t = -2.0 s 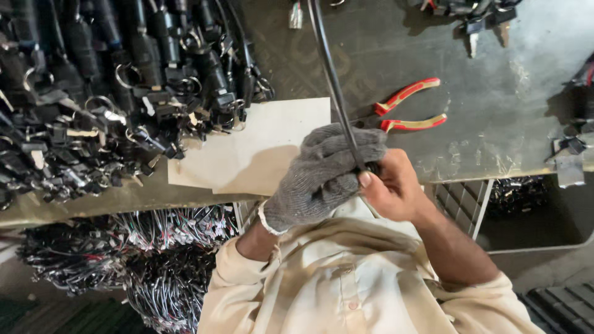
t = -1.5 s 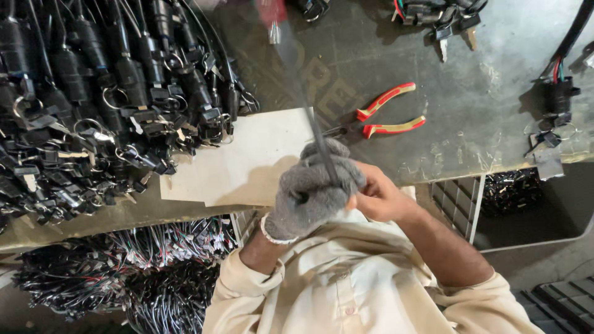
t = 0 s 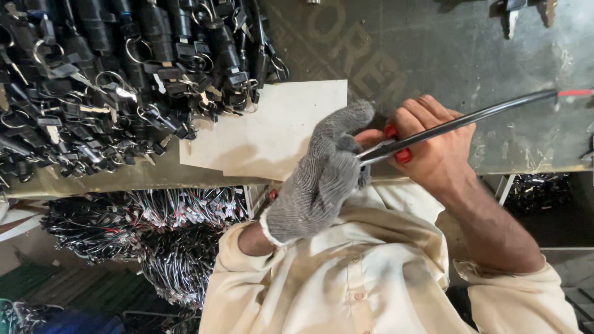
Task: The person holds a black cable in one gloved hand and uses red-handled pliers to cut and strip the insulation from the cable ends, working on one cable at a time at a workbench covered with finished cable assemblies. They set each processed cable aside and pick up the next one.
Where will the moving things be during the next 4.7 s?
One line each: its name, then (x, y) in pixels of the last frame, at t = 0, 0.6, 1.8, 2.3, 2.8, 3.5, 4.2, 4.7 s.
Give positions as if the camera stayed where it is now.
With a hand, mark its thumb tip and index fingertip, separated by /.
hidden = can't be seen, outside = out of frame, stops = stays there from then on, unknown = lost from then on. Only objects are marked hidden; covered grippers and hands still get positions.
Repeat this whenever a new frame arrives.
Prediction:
red-handled pliers: (394, 144) (392, 156) (382, 149) (402, 106) stops
black cable with key switch: hidden hidden hidden hidden hidden (338, 220) (381, 199) (418, 212)
left hand: (350, 164)/(359, 120) (364, 168)/(352, 123) (364, 171)/(362, 116) (164, 76)/(32, 18) (390, 154)/(377, 100) (356, 171)/(368, 143) (367, 222)/(386, 207) (402, 219)/(413, 205)
right hand: (363, 136)/(401, 131) (387, 157)/(392, 132) (373, 152)/(383, 129) unknown

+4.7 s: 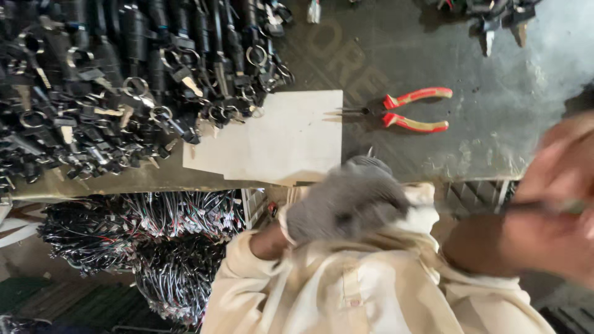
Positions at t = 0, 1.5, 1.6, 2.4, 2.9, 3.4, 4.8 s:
red-handled pliers: (397, 109) (397, 109) (397, 109) (397, 109) (401, 121) (390, 146) (378, 161)
black cable with key switch: (413, 206) (364, 144) (367, 149) (360, 140) (367, 143) (365, 169) (354, 158)
left hand: (399, 214)/(409, 202) (361, 159)/(354, 130) (363, 171)/(357, 132) (366, 165)/(371, 144) (352, 155)/(363, 137) (367, 185)/(372, 154) (348, 180)/(337, 141)
right hand: (577, 220)/(533, 205) (373, 159)/(365, 156) (374, 167)/(363, 167) (376, 167)/(373, 141) (385, 132)/(414, 98) (382, 153)/(385, 127) (374, 169)/(378, 144)

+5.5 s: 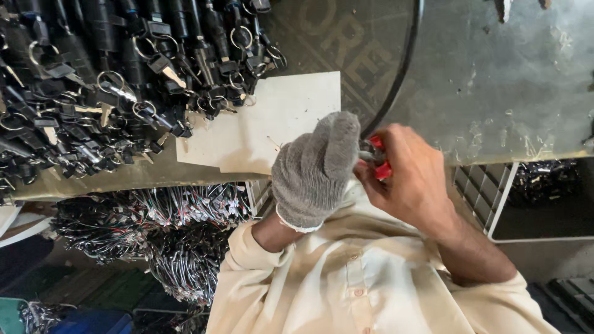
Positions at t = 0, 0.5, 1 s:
red-handled pliers: (379, 158) (393, 155) (387, 149)
black cable with key switch: (366, 133) (379, 168) (368, 140)
left hand: (341, 156)/(344, 117) (371, 196)/(383, 139) (362, 165)/(355, 123)
right hand: (364, 166)/(381, 143) (341, 142)/(372, 136) (371, 145)/(386, 134)

